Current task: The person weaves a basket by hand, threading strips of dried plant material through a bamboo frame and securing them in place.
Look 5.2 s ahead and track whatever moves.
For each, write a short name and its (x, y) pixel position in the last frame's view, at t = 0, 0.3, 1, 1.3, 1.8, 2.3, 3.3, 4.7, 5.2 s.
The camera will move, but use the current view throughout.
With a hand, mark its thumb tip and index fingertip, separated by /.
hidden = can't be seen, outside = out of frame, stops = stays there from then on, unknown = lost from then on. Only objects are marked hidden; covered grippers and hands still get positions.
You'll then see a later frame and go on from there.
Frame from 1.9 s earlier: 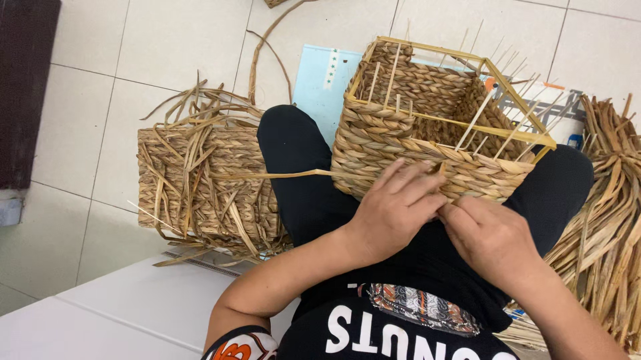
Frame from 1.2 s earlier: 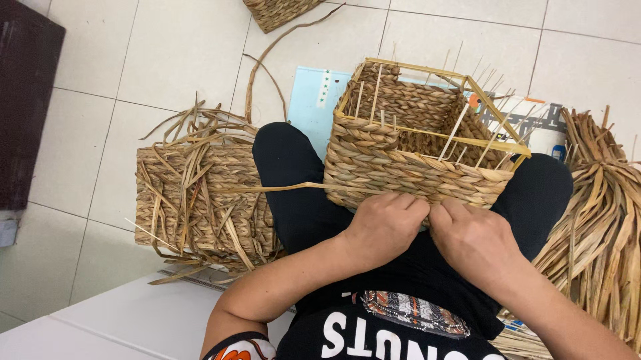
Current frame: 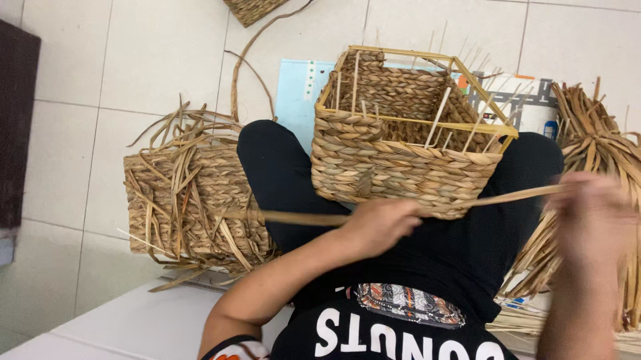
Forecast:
long dried plant strip: (451, 206) (488, 193) (484, 176) (489, 163) (488, 168) (491, 164) (489, 212) (460, 197) (481, 184)
left hand: (418, 224)/(421, 211) (355, 191)/(356, 187) (439, 164)/(437, 157) (436, 159)/(433, 152) (447, 147)/(450, 140) (457, 135)/(456, 132) (420, 150)/(419, 143) (419, 143)/(417, 129) (408, 163)/(412, 159)

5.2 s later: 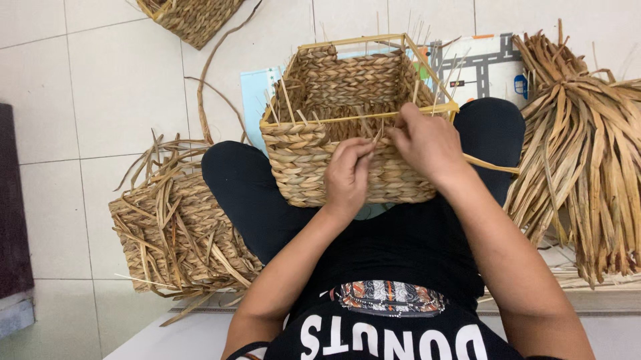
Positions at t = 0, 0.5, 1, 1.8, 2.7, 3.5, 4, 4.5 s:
long dried plant strip: (456, 155) (454, 162) (442, 195) (439, 178) (496, 154) (471, 149) (432, 147) (416, 176)
left hand: (369, 153)/(372, 148) (377, 165)/(378, 157) (391, 136)/(395, 129) (401, 136)/(402, 133) (148, 215)/(139, 217) (212, 211)/(214, 211) (192, 222)/(194, 219) (211, 196)/(208, 198)
right hand: (391, 130)/(406, 125) (395, 144)/(400, 139) (409, 172)/(405, 164) (432, 141)/(435, 129) (495, 136)/(499, 142) (487, 145)/(491, 147) (453, 154)/(457, 147) (399, 175)/(405, 170)

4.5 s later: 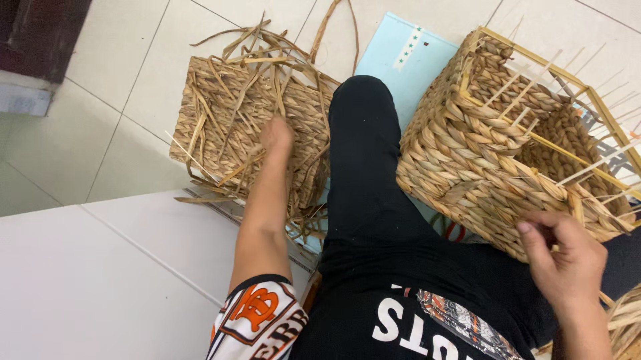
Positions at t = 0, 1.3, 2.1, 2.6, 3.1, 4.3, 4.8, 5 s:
long dried plant strip: (578, 212) (578, 212) (578, 212) (578, 212) (578, 212) (559, 235) (630, 288) hidden
long tapered dried plant strip: (279, 105) (429, 179) (499, 60) (600, 227) (624, 275) (635, 265) (621, 261) outside
left hand: (286, 123)/(281, 123) (399, 133)/(406, 128) (298, 67)/(287, 62) (508, 144)/(499, 146) (537, 196)/(532, 197) (543, 185)/(545, 184) (542, 193)/(554, 190) (547, 198)/(550, 190)
right hand: (526, 224)/(534, 222) (473, 229)/(467, 231) (575, 318)/(572, 286) outside outside (549, 196)/(562, 198) (543, 227)/(554, 227) (604, 211)/(610, 216)

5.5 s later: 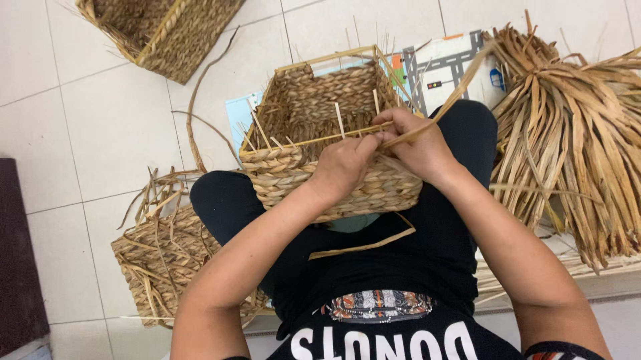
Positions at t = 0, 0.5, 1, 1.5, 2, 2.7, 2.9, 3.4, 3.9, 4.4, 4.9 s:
long dried plant strip: hidden hidden (430, 188) (394, 164) (487, 149) (410, 175) (412, 173) (415, 174) (417, 149) (425, 158) (432, 166)
long tapered dried plant strip: (451, 102) (445, 116) (479, 120) (467, 127) (474, 117) (490, 150) (478, 144) (493, 141) (483, 142) (466, 121) (511, 135)
left hand: (374, 153)/(376, 145) (384, 148)/(383, 143) (384, 138)/(377, 140) (387, 140)/(390, 135) (393, 143)/(393, 140) (392, 154)/(392, 147) (389, 147)/(390, 142) (394, 143)/(393, 140) (398, 138)/(395, 134) stops
right hand: (380, 133)/(380, 118) (402, 158)/(397, 161) (423, 153)/(430, 152) (400, 169)/(405, 159) (408, 140)/(408, 135) (409, 147)/(406, 141) (404, 140)/(402, 139) (421, 139)/(426, 130) (415, 164)/(427, 155) (412, 157)/(418, 148) (411, 136)/(417, 133)

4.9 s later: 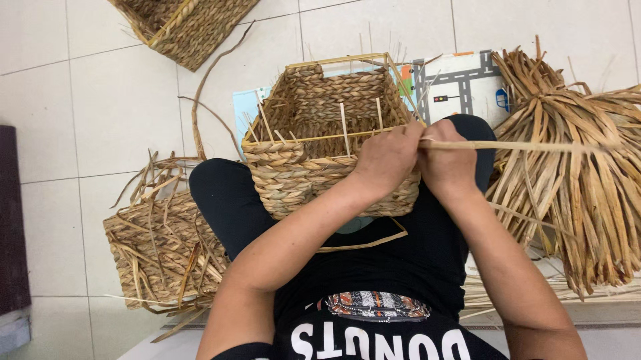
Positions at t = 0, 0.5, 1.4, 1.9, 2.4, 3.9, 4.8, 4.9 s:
unfinished woven basket with yellow frame: (334, 138) (333, 139) (332, 140) (332, 140) (332, 140) (337, 127) (366, 149) (385, 145)
long dried plant strip: (438, 171) (445, 180) (456, 174) (456, 174) (456, 174) (456, 174) hidden hidden
long tapered dried plant strip: (521, 146) (471, 184) (473, 140) (474, 117) (474, 117) (471, 147) (418, 205) (419, 228)
short thin dried plant strip: (366, 245) (366, 245) (366, 245) (358, 221) (435, 186) (456, 144) hidden hidden
left hand: (412, 140)/(410, 136) (412, 144)/(412, 138) (250, 202)/(252, 198) (333, 224)/(330, 222) (381, 193)/(381, 185) (434, 131)/(438, 127) (298, 207)/(303, 185) (291, 209)/(293, 189)
right hand: (420, 140)/(426, 138) (443, 131)/(439, 124) unknown

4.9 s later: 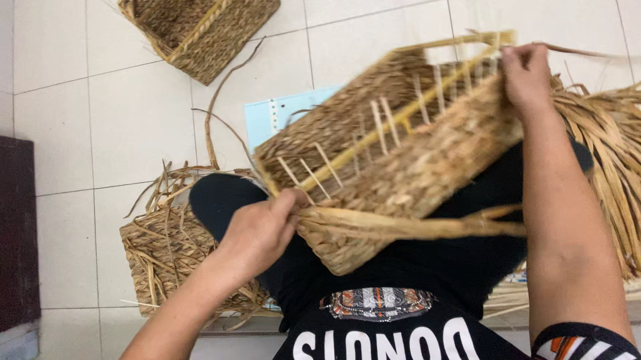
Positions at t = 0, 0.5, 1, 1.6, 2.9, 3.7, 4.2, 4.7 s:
unfinished woven basket with yellow frame: (386, 152) (392, 172) (396, 175) stops
long tapered dried plant strip: (421, 229) (392, 218) (395, 213) (409, 216) (370, 235) (392, 233) (407, 231) (384, 230)
left hand: (296, 213)/(297, 194) (285, 169)/(289, 166) (298, 177)/(300, 176) (300, 184)/(298, 181) (306, 180)/(304, 186) (313, 184)/(316, 180) (309, 185)/(307, 182) (315, 187)/(312, 185)
right hand: (508, 50)/(517, 51) (491, 128)/(493, 136) (484, 129)/(502, 120) (315, 185)/(313, 183) (353, 183)/(363, 186) (339, 173)/(347, 178) (319, 192)/(313, 187) (407, 154)/(405, 149)

